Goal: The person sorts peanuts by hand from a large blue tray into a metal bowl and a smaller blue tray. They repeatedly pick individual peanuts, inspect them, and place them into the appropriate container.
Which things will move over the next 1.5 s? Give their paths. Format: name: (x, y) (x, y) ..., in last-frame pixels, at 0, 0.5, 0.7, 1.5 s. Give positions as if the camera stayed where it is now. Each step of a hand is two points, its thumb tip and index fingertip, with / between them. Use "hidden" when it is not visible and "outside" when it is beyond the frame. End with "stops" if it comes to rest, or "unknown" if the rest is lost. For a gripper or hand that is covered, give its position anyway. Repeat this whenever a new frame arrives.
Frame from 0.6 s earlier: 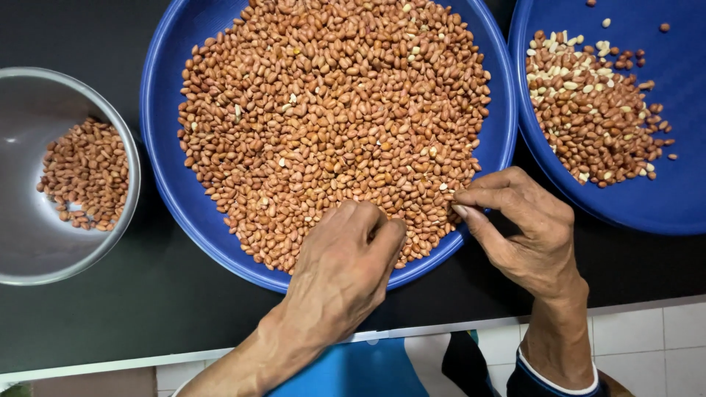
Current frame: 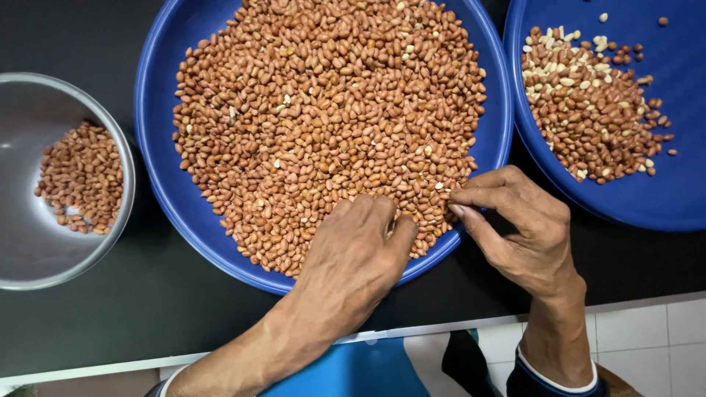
reddish-brown peanut: (449, 204) (465, 200) (548, 165) hidden
small bunch of peanuts: (392, 225) (310, 218) (28, 204) hidden
left hand: (392, 231)/(395, 234) (306, 217)/(309, 212) (60, 180)/(70, 174) (365, 237)/(361, 233)
right hand: (451, 204)/(455, 195) (469, 200)/(474, 193) (561, 157)/(560, 159) (399, 247)/(394, 229)

